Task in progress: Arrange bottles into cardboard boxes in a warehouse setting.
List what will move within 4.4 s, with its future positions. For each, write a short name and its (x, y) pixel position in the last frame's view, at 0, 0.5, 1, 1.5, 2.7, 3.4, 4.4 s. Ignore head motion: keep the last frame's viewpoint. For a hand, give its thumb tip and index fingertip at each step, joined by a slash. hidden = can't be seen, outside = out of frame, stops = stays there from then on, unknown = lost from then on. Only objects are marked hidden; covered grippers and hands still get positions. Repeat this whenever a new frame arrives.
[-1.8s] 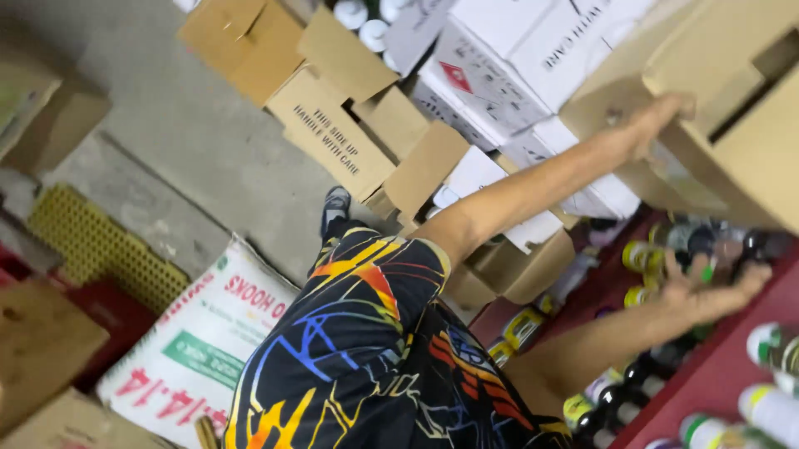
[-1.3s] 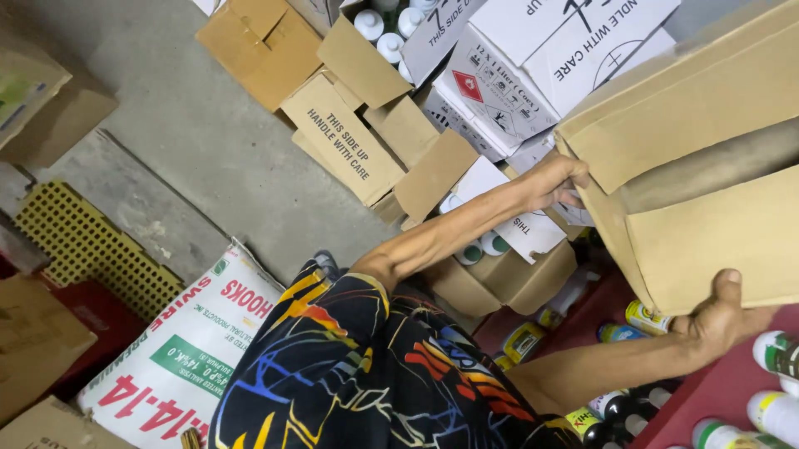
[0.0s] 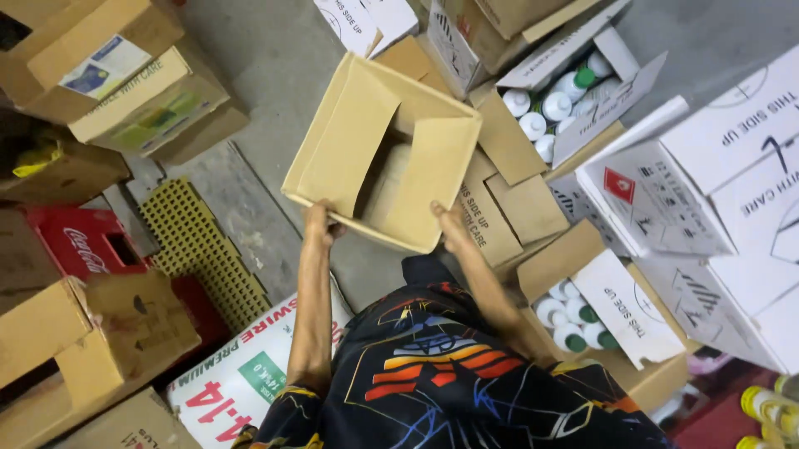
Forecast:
large plain cardboard box: (381, 152) (354, 86) (402, 77) (404, 88) (397, 64) (412, 68) (412, 61)
left hand: (331, 201)/(333, 203) (294, 138)/(297, 139) (349, 105)/(329, 100) (369, 129)/(369, 141) (356, 103)/(360, 114) (394, 117)/(397, 95) (347, 49)/(348, 39)
right hand: (431, 200)/(432, 195) (398, 147)/(411, 143) (415, 115)/(430, 118) (375, 113)/(381, 104) (394, 116)/(427, 125) (413, 110)/(429, 110) (415, 119)/(439, 113)

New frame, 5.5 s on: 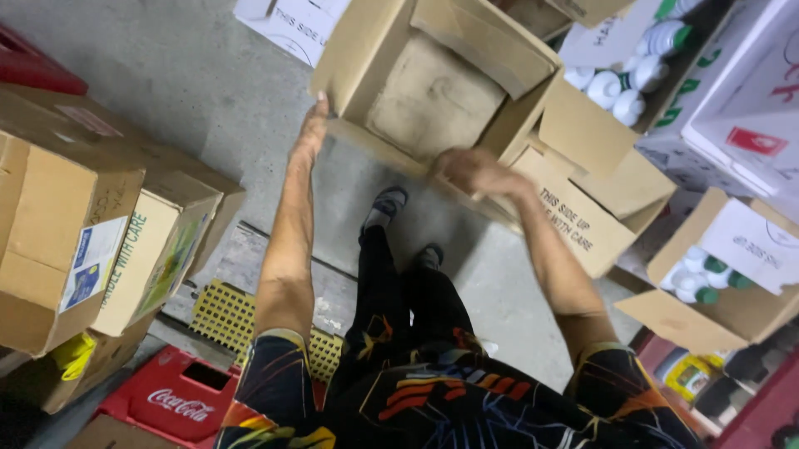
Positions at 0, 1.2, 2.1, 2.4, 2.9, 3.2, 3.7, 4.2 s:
large plain cardboard box: (437, 90) (439, 129) (433, 128) (433, 118) (426, 107) (422, 121) (439, 85) (437, 86)
left hand: (321, 93)/(330, 100) (336, 160)/(319, 127) (342, 161)/(326, 126) (339, 160)/(321, 123) (332, 166)/(311, 144) (332, 149)/(317, 134) (355, 100)/(333, 76) (436, 83)/(412, 54)
right hand: (448, 176)/(434, 173) (479, 105)/(480, 100) (468, 117)/(473, 109) (456, 158)/(465, 134) (476, 79)/(486, 34) (491, 62)/(491, 45) (552, 51)/(570, 26) (624, 111)/(632, 104)

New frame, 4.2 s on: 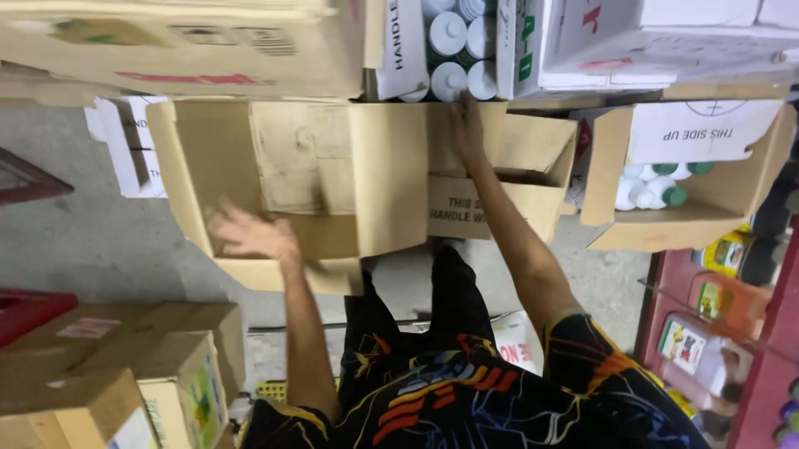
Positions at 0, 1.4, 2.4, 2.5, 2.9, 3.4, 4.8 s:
large plain cardboard box: (293, 187) (293, 187) (293, 187) (293, 187) (300, 156) (291, 171) (283, 190)
white bottle with green cap: hidden outside (359, 200) (301, 221) (224, 163) (210, 147) (243, 135)
2,4-D bottle carton with white flaps: (449, 56) (446, 31) (451, 51) stops
left hand: (265, 202)/(222, 202) (397, 98)/(380, 70) (394, 209)/(341, 202) (354, 215)/(299, 218) (309, 243)/(308, 241) (296, 250)/(285, 251) (277, 256)/(244, 279)
right hand: (456, 109)/(461, 95) outside (375, 223)/(350, 201) (331, 221)/(306, 197) (241, 161)/(221, 138) (220, 149)/(202, 132) (344, 141)/(334, 135)

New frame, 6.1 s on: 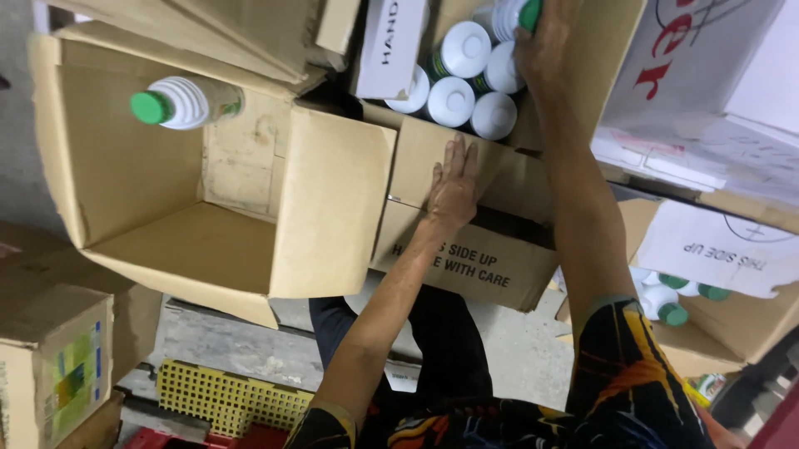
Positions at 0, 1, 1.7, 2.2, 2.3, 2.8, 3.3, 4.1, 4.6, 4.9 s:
white bottle with green cap: (509, 16) (319, 235) (189, 199) (185, 149) (185, 143) (183, 147) (209, 148) stops
2,4-D bottle carton with white flaps: (481, 75) (481, 75) (481, 75) (481, 75) (481, 75) (481, 75) (481, 75) (474, 41) (475, 21) (483, 18)
left hand: (471, 191)/(472, 144) (305, 229)/(346, 190) (211, 202)/(237, 183) (199, 152)/(216, 142) (198, 149)/(213, 141) (178, 155)/(211, 142) (250, 187)/(250, 173) (338, 76)/(327, 66) (415, 92)/(360, 35) (425, 99)/(381, 43)
right hand: (520, 26)/outside (374, 317)/(362, 307) (172, 231)/(164, 201) (172, 166)/(147, 136) (174, 164)/(146, 131) (181, 178)/(152, 131) (350, 169)/(350, 157) (515, 83)/(542, 57) unknown

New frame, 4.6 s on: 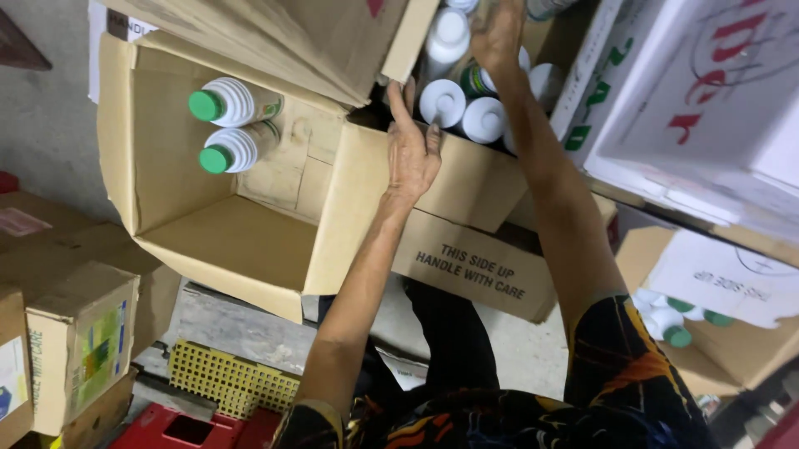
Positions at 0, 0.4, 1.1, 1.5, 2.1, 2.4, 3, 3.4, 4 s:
white bottle with green cap: hidden hidden (534, 101) (310, 269) (254, 202) (251, 184) (247, 188) (244, 203) (244, 203)
2,4-D bottle carton with white flaps: (493, 75) (501, 70) (494, 95) (484, 114) stops
left hand: (434, 129)/(391, 80) (443, 134)/(409, 86) (434, 159)/(396, 99) (328, 228)/(339, 212) (244, 217)/(255, 200) (244, 192)/(252, 177) (239, 202)/(247, 186) (246, 224)/(275, 214) (387, 271)/(381, 247)

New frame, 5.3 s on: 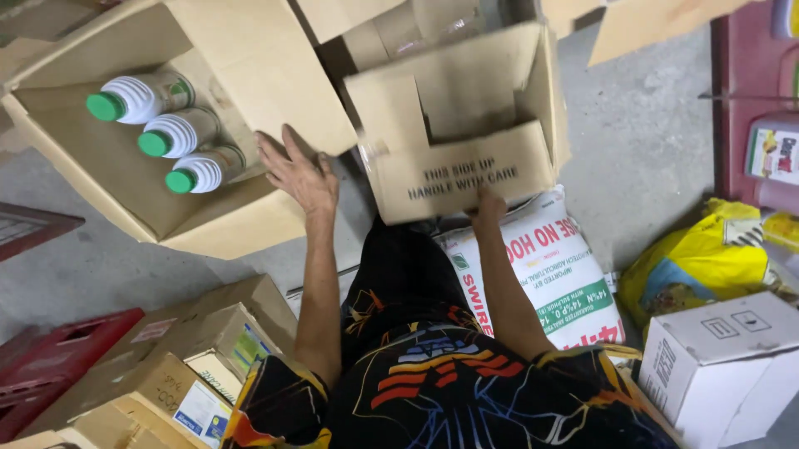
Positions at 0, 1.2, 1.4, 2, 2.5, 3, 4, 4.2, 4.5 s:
large plain cardboard box: (181, 125) (178, 147) (164, 145) (150, 146) (101, 66) stops
left hand: (321, 152)/(280, 126) (305, 158)/(251, 142) (301, 159)/(252, 141) (292, 154)/(245, 135) outside outside outside outside outside
right hand: (483, 183)/(485, 184) (428, 107)/(424, 110) (404, 38)/(396, 39) (300, 8)/(299, 5) outside outside outside unknown

